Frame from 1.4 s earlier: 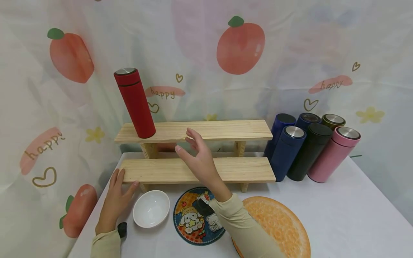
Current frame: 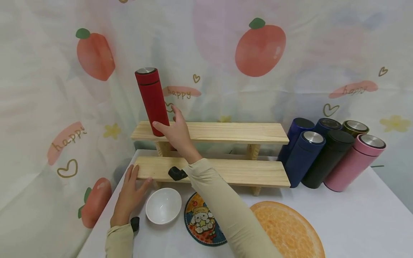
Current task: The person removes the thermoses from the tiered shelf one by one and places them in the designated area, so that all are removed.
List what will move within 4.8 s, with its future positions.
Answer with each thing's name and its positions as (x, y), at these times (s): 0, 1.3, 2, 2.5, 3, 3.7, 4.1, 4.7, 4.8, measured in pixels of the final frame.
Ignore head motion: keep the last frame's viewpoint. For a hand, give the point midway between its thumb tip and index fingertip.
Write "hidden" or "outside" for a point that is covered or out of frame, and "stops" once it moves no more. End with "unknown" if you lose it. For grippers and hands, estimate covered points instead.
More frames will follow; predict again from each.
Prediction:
red thermos: (154, 102) (156, 105) (168, 114) (181, 122) (196, 130) (217, 138) (235, 141) (255, 145) (258, 146)
right hand: (172, 113) (167, 112) (177, 122) (189, 130) (204, 138) (226, 147) (243, 150) (260, 154) (262, 155)

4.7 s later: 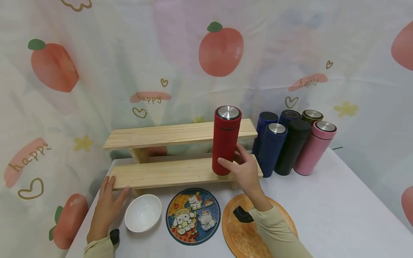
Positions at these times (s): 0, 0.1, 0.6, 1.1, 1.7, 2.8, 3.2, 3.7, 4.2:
red thermos: (225, 141) (227, 141) (236, 141) (253, 139) (274, 142) (283, 155) (281, 161) (281, 166) (280, 168)
right hand: (231, 149) (234, 150) (242, 149) (258, 147) (277, 150) (288, 162) (286, 167) (285, 172) (287, 173)

